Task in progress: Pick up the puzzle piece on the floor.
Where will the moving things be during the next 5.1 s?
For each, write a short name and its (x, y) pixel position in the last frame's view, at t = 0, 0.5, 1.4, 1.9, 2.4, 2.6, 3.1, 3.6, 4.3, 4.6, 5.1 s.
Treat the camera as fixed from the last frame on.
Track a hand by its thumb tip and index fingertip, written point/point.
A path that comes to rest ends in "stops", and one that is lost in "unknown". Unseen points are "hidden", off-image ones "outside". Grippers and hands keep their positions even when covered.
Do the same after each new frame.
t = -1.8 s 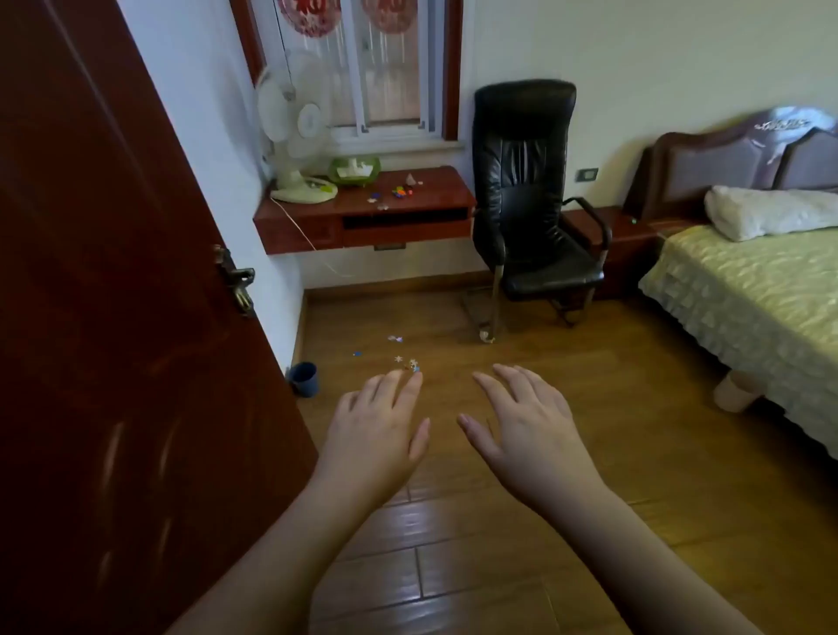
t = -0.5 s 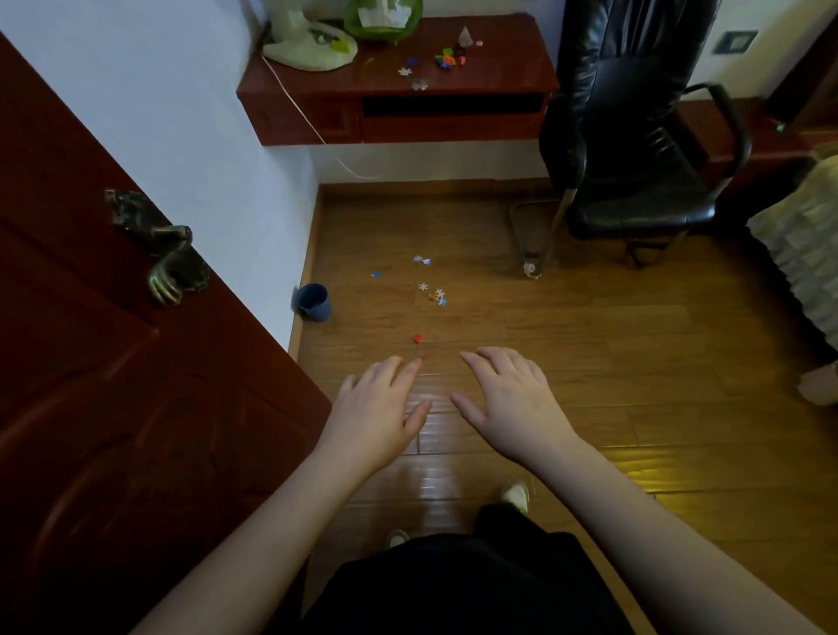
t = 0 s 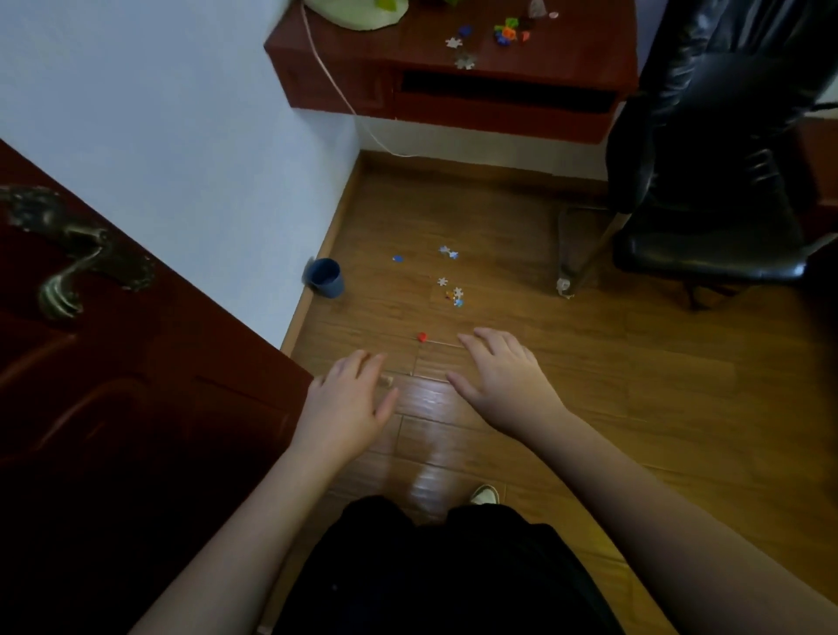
red toy block: (423, 338) (423, 338) (423, 338) (423, 338) (423, 338) (423, 338) (423, 338) (419, 336) (428, 294) (438, 281) (447, 268)
left hand: (397, 385)/(385, 344) (378, 331)/(363, 308) (372, 302)/(355, 291) (390, 354)/(376, 345) (400, 383)/(384, 368) (393, 385)/(386, 371) (385, 362)/(387, 365) (405, 330)/(401, 331) (408, 299)/(414, 295) (421, 287)/(422, 287) (424, 264)/(416, 271)
right hand: (448, 366)/(461, 326) (411, 330)/(409, 302) (400, 289)/(392, 278) (407, 349)/(403, 346) (412, 374)/(405, 370) (411, 376)/(403, 373) (412, 342)/(407, 344) (417, 339)/(420, 336) (425, 299)/(428, 302) (437, 287)/(439, 289) (442, 274)/(447, 275)

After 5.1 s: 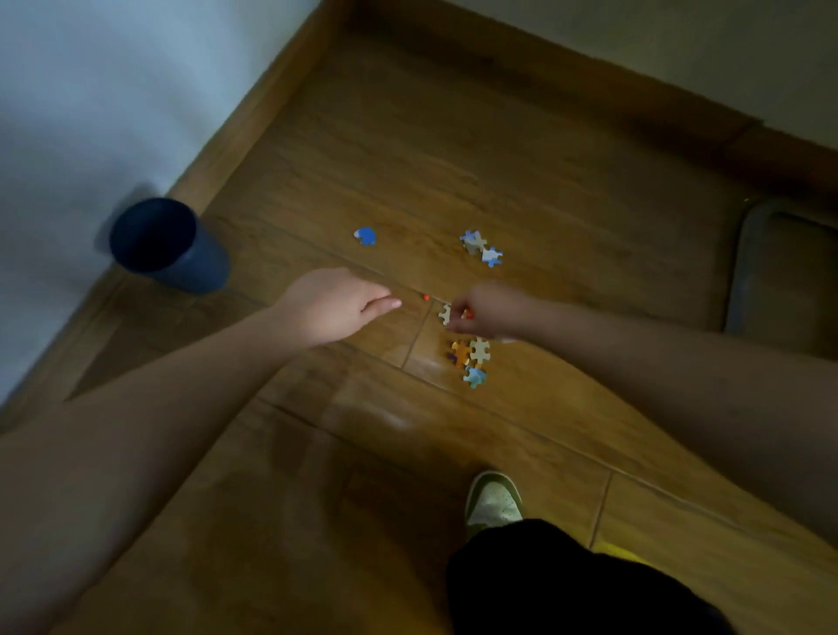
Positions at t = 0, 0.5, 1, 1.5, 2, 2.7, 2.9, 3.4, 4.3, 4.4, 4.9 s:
red toy block: (466, 314) (463, 317) (454, 309) (446, 301) (500, 341) (513, 329) (522, 333) (549, 357) (554, 348) (553, 342) (550, 336)
blue puzzle piece: (365, 236) (365, 236) (365, 236) (365, 236) (370, 238) (416, 245) (451, 243) (475, 239) (470, 256) (465, 250) (496, 266)
white and blue puzzle piece: (491, 257) (491, 257) (491, 257) (491, 257) (491, 257) (491, 257) (491, 257) (491, 257) (491, 257) (491, 257) (482, 276)
left hand: (399, 295)/(375, 305) (398, 311)/(396, 286) (383, 305)/(385, 274) (362, 260)/(367, 238) (372, 255)/(368, 220) (423, 251)/(417, 241) (458, 248)/(450, 236) (480, 240)/(475, 239) (471, 261)/(472, 243) (469, 255)/(466, 239) (499, 272)/(492, 255)
right hand: (449, 326)/(461, 327) (450, 320)/(450, 303) (428, 295)/(421, 291) (427, 304)/(423, 303) (473, 344)/(465, 338) (487, 326)/(482, 322) (495, 331)/(491, 326) (520, 354)/(517, 348) (525, 343)/(523, 335) (523, 340)/(521, 330) (520, 333)/(519, 323)

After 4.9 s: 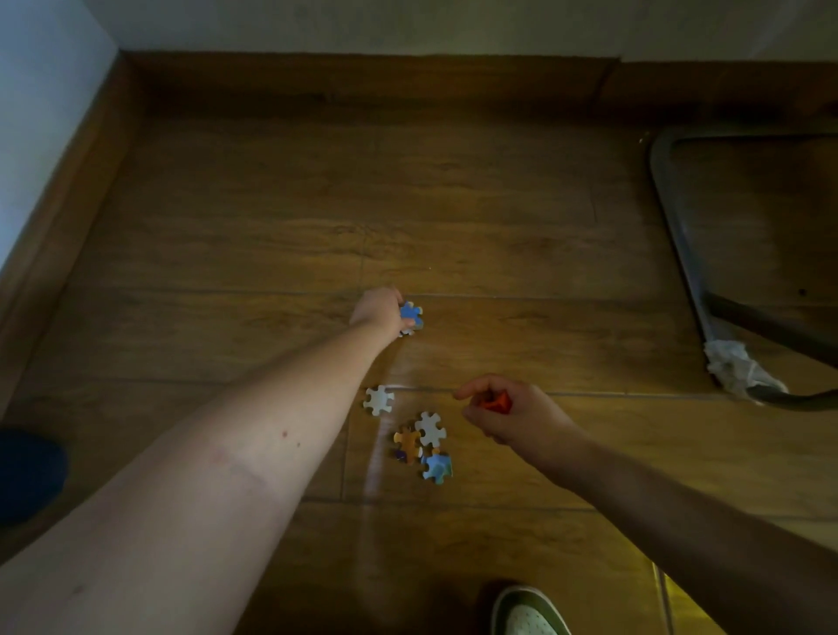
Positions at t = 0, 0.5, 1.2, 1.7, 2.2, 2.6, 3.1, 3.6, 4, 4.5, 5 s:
red toy block: (496, 402) (493, 425) (501, 459) (509, 470) (508, 467) (512, 470) (512, 465) (510, 468) (506, 459) (498, 473) hidden
blue puzzle piece: (410, 314) (393, 352) (383, 421) (410, 460) (400, 468) (428, 438) (420, 452) (445, 470) (443, 478) (403, 476) hidden
white and blue puzzle piece: (398, 336) (394, 366) (376, 433) (400, 474) (395, 486) (427, 457) (414, 470) (441, 491) (438, 497) (433, 491) hidden
left hand: (415, 321)/(400, 304) (402, 358)/(394, 331) (389, 428)/(386, 400) (417, 471)/(410, 435) (407, 474)/(395, 447) (436, 443)/(430, 422) (424, 462)/(419, 430) (448, 482)/(442, 440) (446, 491)/(444, 452) (420, 479)/(412, 467) unknown
right hand: (459, 407)/(452, 395) (453, 431)/(447, 420) (464, 469)/(457, 454) (473, 483)/(466, 465) (472, 480)/(466, 464) (478, 482)/(471, 464) (478, 476)/(472, 459) (475, 479)/(467, 463) (470, 469)/(464, 454) (439, 480)/(429, 468) unknown

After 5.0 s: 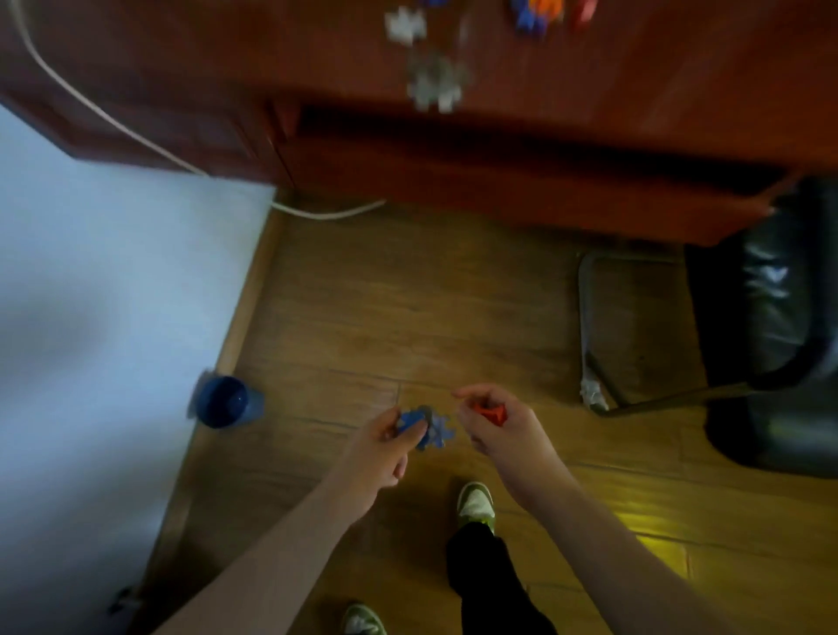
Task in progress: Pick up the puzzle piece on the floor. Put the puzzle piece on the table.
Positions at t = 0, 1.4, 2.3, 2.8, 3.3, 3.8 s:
red toy block: (492, 414) (550, 97) (553, 94) (572, 43) (580, 39) (580, 39)
blue puzzle piece: (412, 422) (433, 25) (437, 29) outside outside (343, 16)
white and blue puzzle piece: (439, 433) (467, 45) (468, 44) outside outside (375, 16)
pyramid tea bag: hidden hidden hidden hidden (463, 9) (486, 6)
left hand: (423, 426)/(417, 439) outside/(437, 29) (456, 20)/(444, 46) outside/(438, 8) outside outside/(363, 27)
right hand: (456, 409)/(453, 397) (534, 73)/(520, 60) (551, 63)/(549, 62) (558, 17)/outside outside (434, 98)/(439, 47)

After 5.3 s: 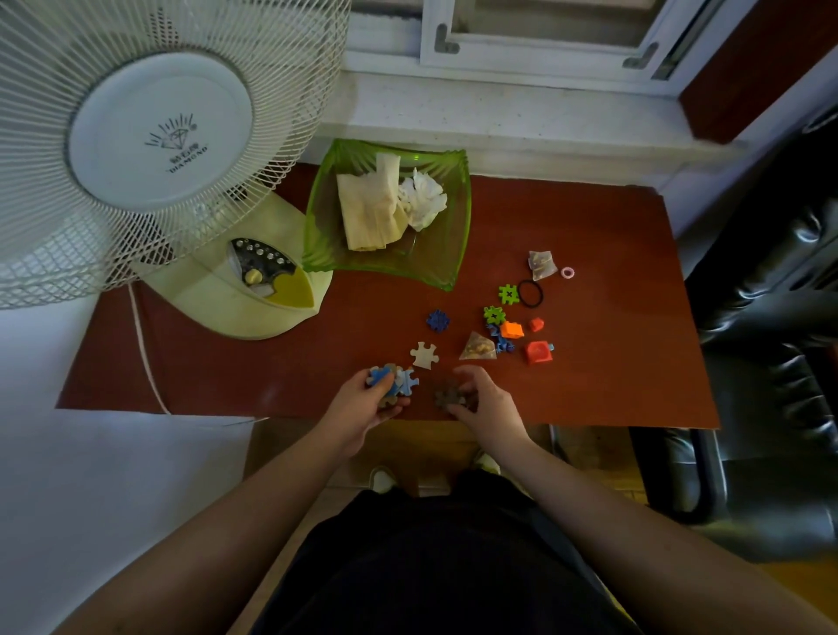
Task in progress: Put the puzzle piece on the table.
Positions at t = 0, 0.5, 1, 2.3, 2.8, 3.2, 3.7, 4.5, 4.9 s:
red toy block: (538, 352) (538, 352) (538, 352) (538, 352) (538, 352) (538, 352) (538, 352) (546, 348) (564, 325)
blue puzzle piece: (380, 377) (378, 379) (379, 371) (354, 365) (373, 375) hidden hidden hidden hidden
dark gray puzzle pieces: (449, 397) (441, 397) (433, 387) (379, 370) (395, 387) hidden hidden hidden hidden
pale gray puzzle piece: (424, 355) (424, 355) (424, 355) (422, 361) (417, 360) (432, 382) (439, 373) (435, 371) (447, 371)
left hand: (391, 375)/(395, 372) (389, 377)/(394, 374) (392, 368)/(397, 362) (369, 361)/(375, 357) (386, 369)/(397, 368) (420, 361)/(436, 370) (444, 362)/(444, 357) (441, 362)/(438, 355) (453, 362)/(449, 354)
right hand: (451, 407)/(455, 371) (441, 405)/(453, 376) (440, 375)/(444, 364) (416, 372)/(429, 349) (429, 357)/(427, 348) (443, 374)/(445, 366) (483, 357)/(478, 356) (530, 352)/(543, 339) (559, 294)/(555, 317)

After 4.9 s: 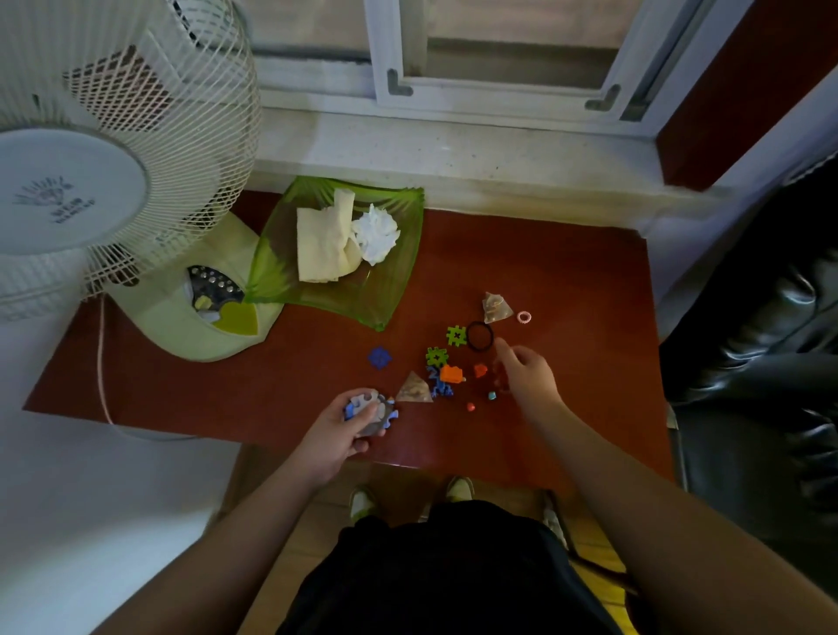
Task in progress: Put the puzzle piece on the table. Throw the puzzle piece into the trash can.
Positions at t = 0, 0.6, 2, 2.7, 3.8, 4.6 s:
red toy block: (501, 376) (484, 366) (490, 372) (444, 380) (179, 521) (196, 547)
pale gray puzzle piece: (371, 412) (365, 425) (365, 412) (333, 428) outside (163, 599)
orange toy block: (452, 374) (452, 374) (482, 345) (436, 362) (158, 513) hidden
left hand: (377, 404)/(378, 394) (370, 415)/(371, 406) (369, 401)/(368, 393) (330, 418)/(336, 411) outside (160, 603)/(157, 609)
right hand: (499, 342)/(494, 366) (476, 371)/(482, 360) (476, 341)/(473, 356) (420, 352)/(417, 366) (143, 505)/(144, 526) (177, 538)/(186, 551)

